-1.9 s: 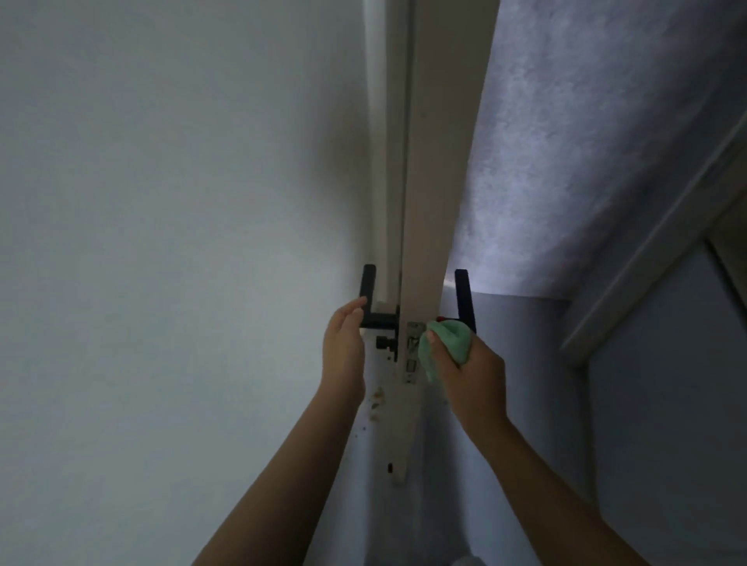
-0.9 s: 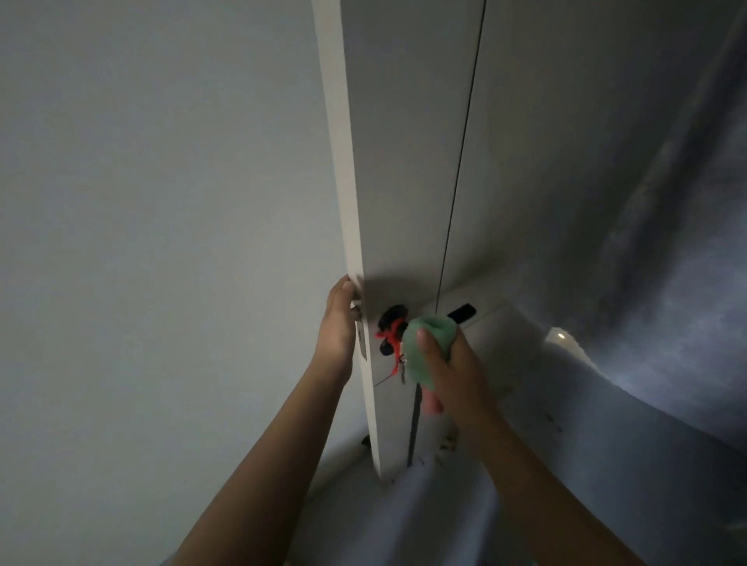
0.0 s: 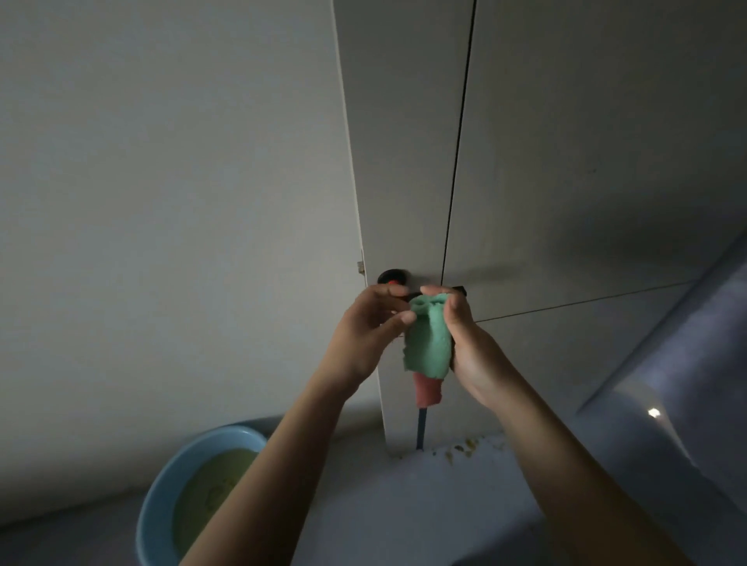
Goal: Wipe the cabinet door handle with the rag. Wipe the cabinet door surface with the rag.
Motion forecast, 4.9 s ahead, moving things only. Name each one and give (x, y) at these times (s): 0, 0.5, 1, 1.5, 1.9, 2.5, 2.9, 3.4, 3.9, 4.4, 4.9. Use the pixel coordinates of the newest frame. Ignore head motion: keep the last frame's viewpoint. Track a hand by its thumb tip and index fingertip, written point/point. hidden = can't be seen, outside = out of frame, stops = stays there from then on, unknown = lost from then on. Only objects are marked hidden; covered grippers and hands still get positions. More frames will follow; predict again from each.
green and pink rag: (428, 341) (478, 322) (566, 272) (569, 229) (538, 206) (550, 114) (535, 127) outside outside outside outside
grey door with black handle: (525, 210) (525, 210) (525, 210) (525, 210) (525, 210) (525, 210) (525, 210) (525, 210) (525, 210) outside outside
left hand: (409, 315)/(408, 303) (448, 272)/(448, 281) (516, 252)/(521, 218) (532, 200)/(527, 229) (509, 199)/(516, 181) (518, 64)/(513, 78) (515, 54)/(509, 58) outside outside outside outside
right hand: (449, 291)/(418, 291) (504, 292)/(506, 311) (570, 253)/(551, 246) (579, 186)/(552, 189) (538, 169)/(541, 179) (608, 47)/(547, 76) (576, 87)/(535, 93) outside outside outside outside

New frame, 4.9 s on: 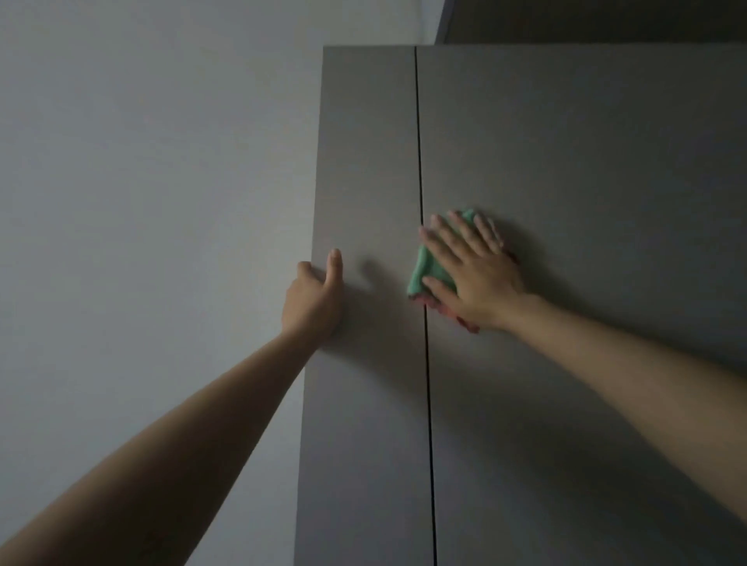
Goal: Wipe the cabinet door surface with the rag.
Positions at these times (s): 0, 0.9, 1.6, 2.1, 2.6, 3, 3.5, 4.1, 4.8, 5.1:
green and pink rag: (449, 266) (412, 128) (389, 214) (402, 223) (482, 180) (525, 184) (599, 176) (599, 200) outside outside
grey door with black handle: (537, 373) (493, 308) (498, 332) (498, 343) (496, 341) (507, 344) stops
left hand: (333, 251)/(320, 278) (333, 182)/(317, 231) (332, 184)/(314, 231) (330, 184)/(308, 231) (330, 183)/(308, 232) (348, 190)/(311, 172) (435, 183)/(417, 160) (537, 180)/(519, 156) (648, 202)/(625, 181) (655, 214)/(619, 184)
right hand: (422, 276)/(423, 226) (389, 121)/(390, 86) (367, 238)/(349, 198) (383, 240)/(363, 202) (454, 187)/(450, 152) (500, 181)/(501, 149) (568, 168)/(588, 139) (577, 205)/(570, 171) (727, 173)/(741, 139) outside

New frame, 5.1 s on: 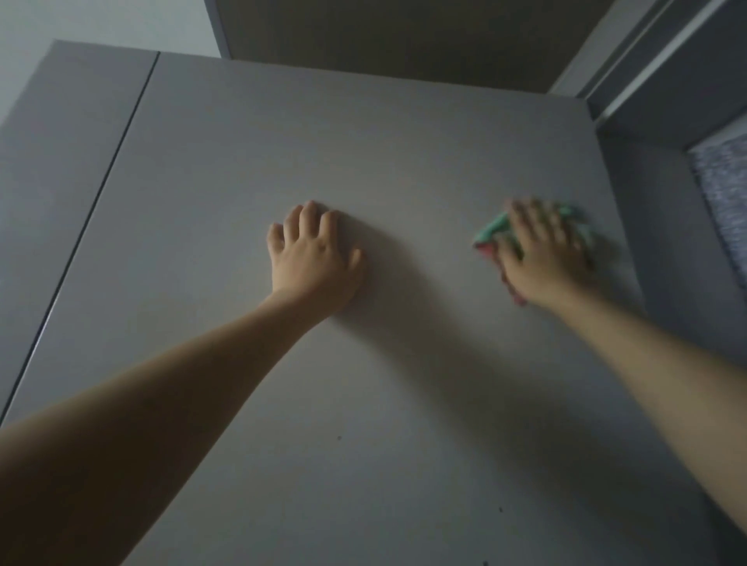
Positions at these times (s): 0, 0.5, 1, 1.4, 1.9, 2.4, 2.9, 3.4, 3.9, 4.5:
green and pink rag: (533, 242) (553, 232) (562, 282) (521, 289) (400, 394) (329, 416) (278, 360) (218, 294) (201, 330) (57, 393)
left hand: (357, 245)/(332, 210) (366, 251)/(331, 210) (372, 258)/(330, 211) (371, 254)/(332, 209) (307, 254)/(298, 220) (207, 285)/(203, 248) (93, 272)/(85, 234) (36, 283)/(42, 247) outside outside
right hand: (496, 237)/(510, 206) (514, 226)/(536, 193) (512, 282)/(529, 245) (473, 296)/(488, 252) (359, 420)/(357, 358) (293, 456)/(284, 393) (237, 394)/(237, 333) (173, 319)/(187, 263) (147, 354)/(171, 294) outside/(25, 366)

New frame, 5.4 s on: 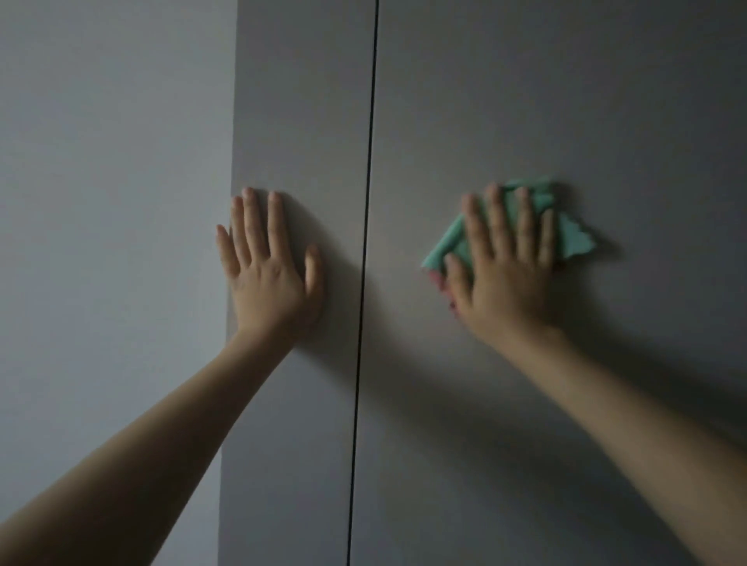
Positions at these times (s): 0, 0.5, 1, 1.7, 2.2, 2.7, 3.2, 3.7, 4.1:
green and pink rag: (507, 236) (575, 273) (640, 320) outside outside outside outside outside outside
left hand: (310, 245)/(265, 193) (425, 241)/(398, 186) (550, 252)/(525, 196) (674, 253)/(653, 191) (688, 259)/(667, 195) (707, 257)/(665, 196) (708, 264)/(663, 195) (732, 271)/(667, 196) (717, 273)/(668, 196)
right hand: (448, 256)/(471, 199) (512, 305)/(526, 244) (591, 352)/(586, 297) (692, 306)/(714, 238) outside outside outside outside outside

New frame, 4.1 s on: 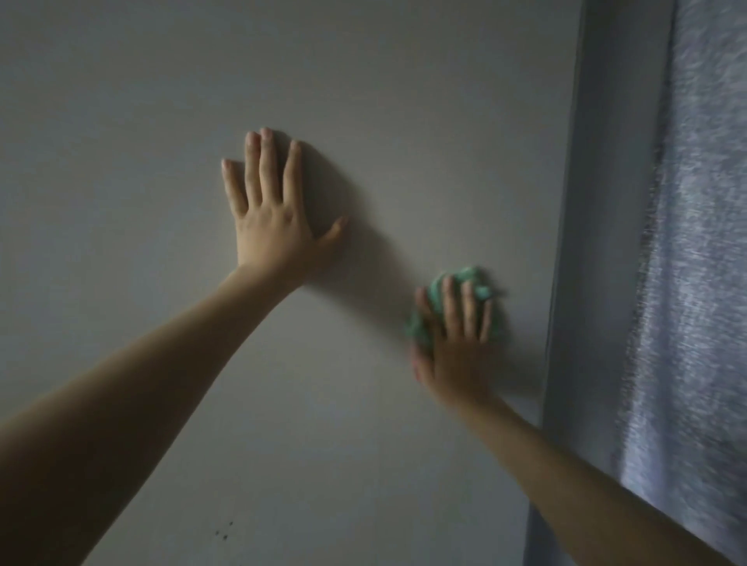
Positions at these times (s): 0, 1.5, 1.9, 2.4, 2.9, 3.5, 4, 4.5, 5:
green and pink rag: (453, 308) (242, 321) (110, 388) (19, 391) (43, 391) (75, 446) (83, 489) (174, 523) (220, 540)
left hand: (343, 216)/(287, 139) (39, 346)/(3, 289) outside outside outside outside outside outside (78, 496)/(53, 428)
right hand: (416, 326)/(426, 283) (214, 342)/(214, 289) (79, 431)/(54, 378) (11, 427)/outside (20, 432)/outside (39, 494)/(18, 447) (65, 529)/(18, 492) (159, 558)/(132, 514) outside/(180, 524)

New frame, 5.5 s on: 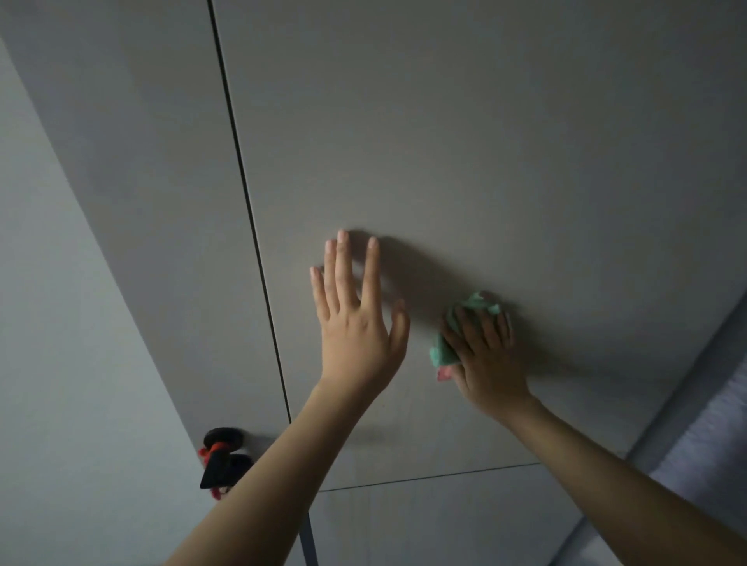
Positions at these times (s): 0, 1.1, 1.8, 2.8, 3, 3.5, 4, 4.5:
green and pink rag: (467, 333) (611, 222) (664, 254) (727, 259) (651, 326) (668, 335) (666, 326) (598, 313)
left hand: (399, 296)/(370, 238) (461, 271)/(433, 215) (560, 271)/(519, 226) (584, 287)/(563, 234) (582, 287)/(562, 235) (584, 289)/(564, 236) (586, 285)/(563, 235) (565, 294)/(537, 247)
right hand: (451, 348)/(443, 308) (581, 223)/(624, 195) (628, 274)/(642, 228) (692, 270)/(724, 241) (621, 334)/(630, 301) (645, 340)/(652, 321) (632, 338)/(652, 304) (578, 337)/(577, 297)

